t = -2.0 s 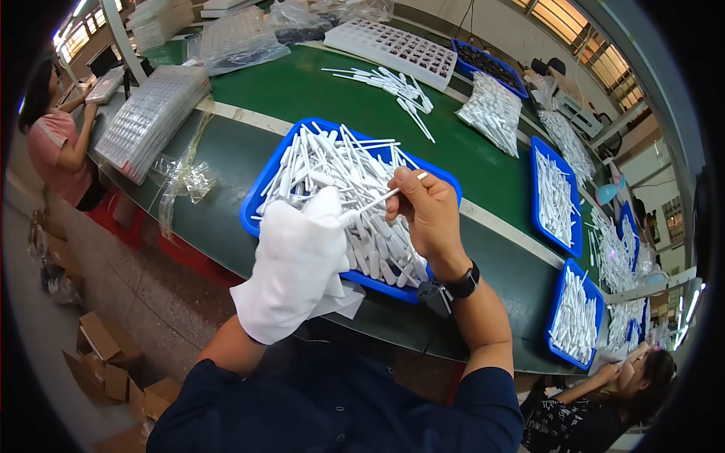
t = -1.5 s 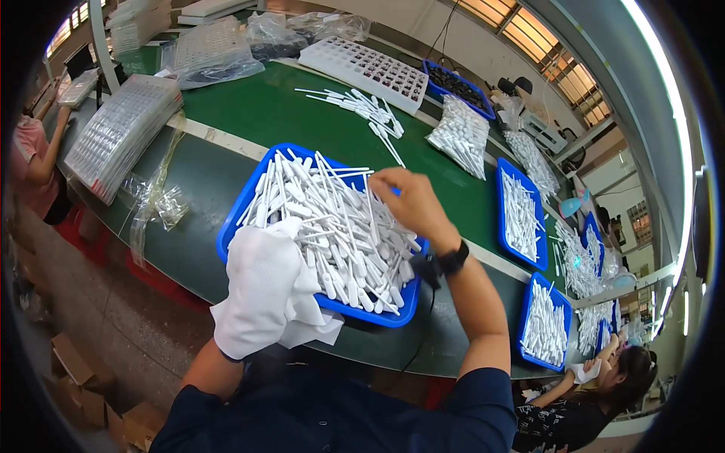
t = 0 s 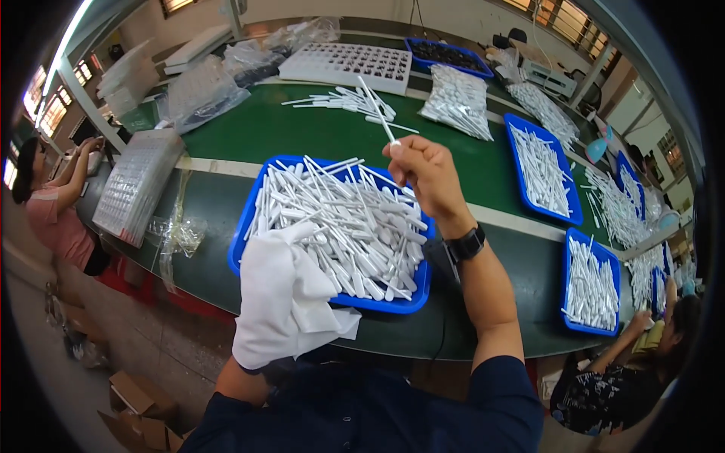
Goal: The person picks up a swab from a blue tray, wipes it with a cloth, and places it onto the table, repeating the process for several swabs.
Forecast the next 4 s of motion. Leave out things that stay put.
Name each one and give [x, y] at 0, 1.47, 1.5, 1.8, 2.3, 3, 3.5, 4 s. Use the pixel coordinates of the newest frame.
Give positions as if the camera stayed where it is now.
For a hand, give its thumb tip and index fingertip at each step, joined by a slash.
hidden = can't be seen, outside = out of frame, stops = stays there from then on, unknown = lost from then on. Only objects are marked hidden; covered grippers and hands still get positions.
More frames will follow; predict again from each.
white wiping cloth: [285, 297] [302, 304] [305, 305] [297, 292] [293, 295] [290, 300] [285, 293] [284, 283]
white plastic swab: [379, 116] [338, 220] [341, 216] [343, 210] [333, 224] [329, 233] hidden hidden
left hand: [283, 236]/[310, 229] [347, 252]/[349, 244] [351, 250]/[355, 248] [312, 231]/[338, 224] [314, 247]/[323, 218] [322, 257]/[314, 249] [328, 281]/[324, 272] [313, 245]/[327, 245]
right hand: [396, 146]/[385, 148] [338, 229]/[338, 221] [340, 218]/[339, 215] [351, 187]/[343, 203] [344, 204]/[339, 218] [315, 189]/[333, 207] [370, 121]/[377, 118] [422, 144]/[428, 138]

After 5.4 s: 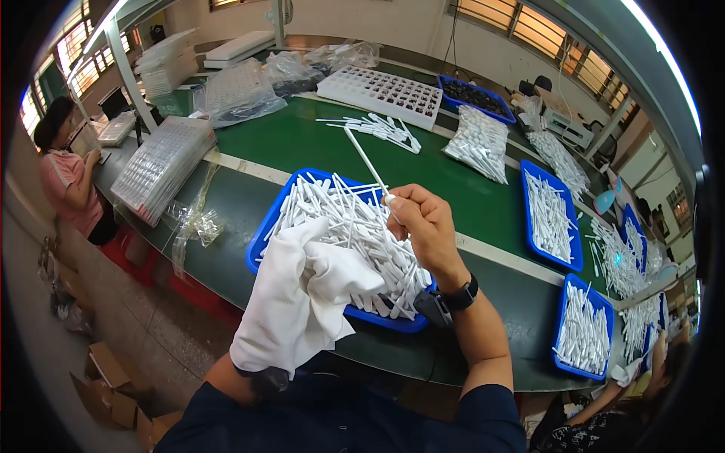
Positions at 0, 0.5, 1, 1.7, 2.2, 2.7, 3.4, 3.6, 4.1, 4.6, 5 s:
white wiping cloth: [297, 297] [270, 288] [284, 276] [312, 321] [266, 316] [238, 313] [278, 317] [290, 330] [287, 323] [272, 317] [256, 302]
white plastic swab: [370, 168] [321, 258] [307, 244] [384, 272] [310, 288] [321, 262] hidden hidden hidden hidden hidden
white plastic swab: hidden hidden hidden hidden hidden hidden hidden hidden [411, 131] [281, 248] [297, 281]
left hand: [318, 256]/[326, 228] [299, 240]/[302, 213] [303, 237]/[298, 223] [356, 306]/[356, 296] [295, 295]/[280, 264] [287, 308]/[269, 267] [314, 317]/[322, 285] [328, 314]/[329, 284] [324, 311]/[332, 278] [310, 297]/[311, 273] [314, 299]/[309, 274]
right hand: [392, 200]/[381, 200] [338, 276]/[330, 272] [327, 286]/[328, 268] [378, 236]/[379, 259] [336, 311]/[331, 299] [336, 288]/[333, 276] [431, 146]/[436, 144] [425, 144]/[429, 141] [415, 145]/[420, 143] [321, 277]/[312, 255] [324, 302]/[319, 292]

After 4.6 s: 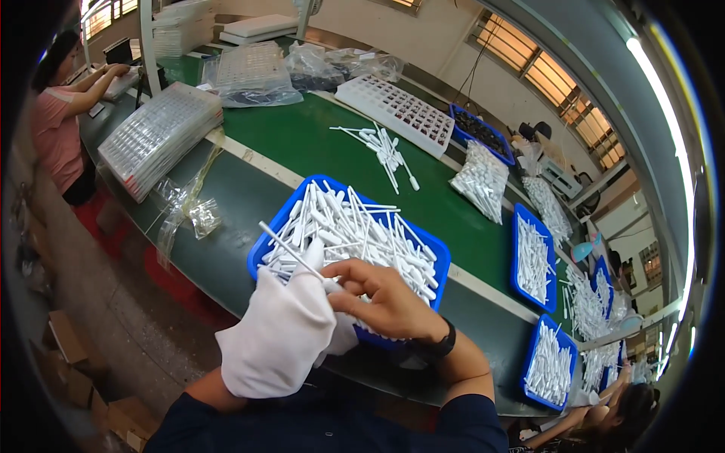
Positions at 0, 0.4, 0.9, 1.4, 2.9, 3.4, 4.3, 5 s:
white wiping cloth: [281, 331] [270, 315] [281, 312] [316, 339] [306, 332] [286, 334] [277, 316] [292, 328]
white plastic swab: [299, 258] [317, 297] [301, 264] [367, 268] [351, 266] [370, 254] hidden hidden
white plastic swab: [408, 172] [408, 172] [408, 172] [408, 172] [408, 172] [408, 172] [416, 178] [404, 208]
left hand: [324, 314]/[329, 290] [334, 319]/[333, 293] [326, 326]/[329, 292] [374, 328]/[371, 324] [328, 292]/[339, 296] [331, 299]/[333, 284] [302, 283]/[287, 285] [325, 298]/[327, 286]
right hand: [340, 295]/[330, 271] [342, 322]/[335, 309] [319, 309]/[320, 313] [370, 261]/[356, 272] [358, 257]/[345, 264] [381, 230]/[372, 241] [418, 184]/[423, 184] [404, 236]/[398, 228]

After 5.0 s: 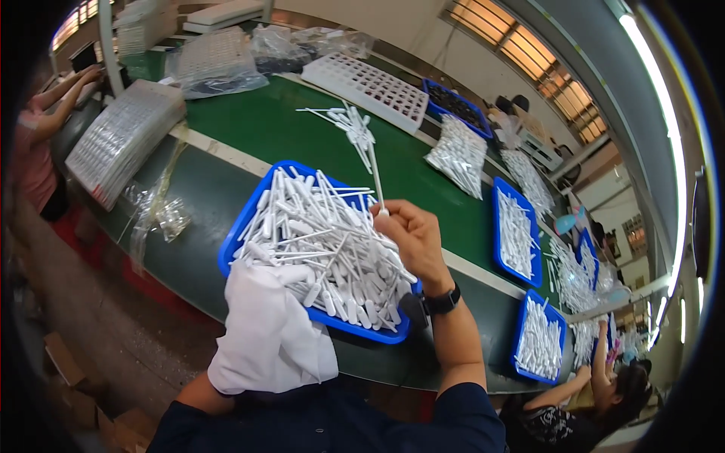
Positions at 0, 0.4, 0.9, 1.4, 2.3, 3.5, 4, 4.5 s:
white wiping cloth: [270, 331] [272, 339] [256, 310] [279, 319] [305, 334] [265, 331] [258, 319] [250, 320]
white plastic swab: [378, 190] [352, 204] [304, 302] [295, 268] [364, 258] [323, 285] hidden hidden
left hand: [300, 297]/[302, 282] [298, 293]/[302, 269] [292, 277]/[308, 258] [336, 306]/[338, 293] [344, 295]/[349, 293] [326, 315]/[309, 259] [301, 325]/[291, 274] [301, 304]/[297, 272]
right hand: [380, 220]/[374, 212] [355, 244]/[339, 233] [319, 322]/[305, 314] [323, 310]/[323, 289] [355, 247]/[344, 259] [338, 256]/[337, 244] [379, 151]/[387, 153] [358, 137]/[363, 133]

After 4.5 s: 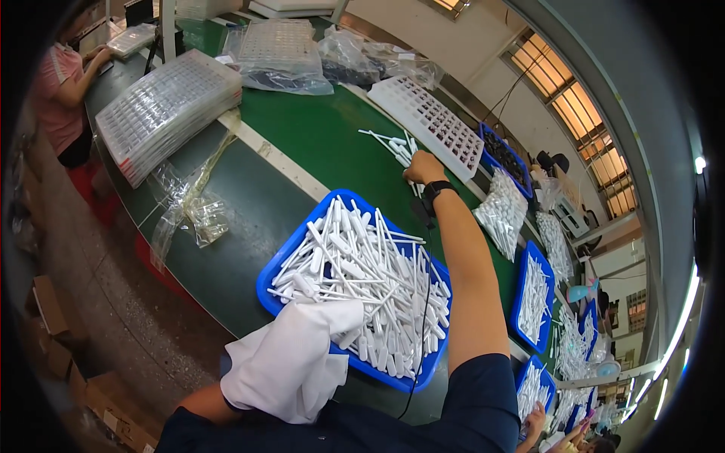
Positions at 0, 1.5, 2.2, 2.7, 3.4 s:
white wiping cloth: [291, 360] [356, 401] [339, 397] [338, 392] [318, 389]
white plastic swab: hidden [462, 229] [421, 265] [325, 353] [357, 344]
left hand: [347, 353]/[349, 322] [401, 395]/[407, 372] [379, 366]/[379, 337] [347, 340]/[340, 298] [382, 374]/[373, 362]
right hand: [408, 173]/[413, 169] [462, 257]/[454, 252] [431, 312]/[420, 298] [346, 384]/[351, 363] [369, 357]/[366, 352]

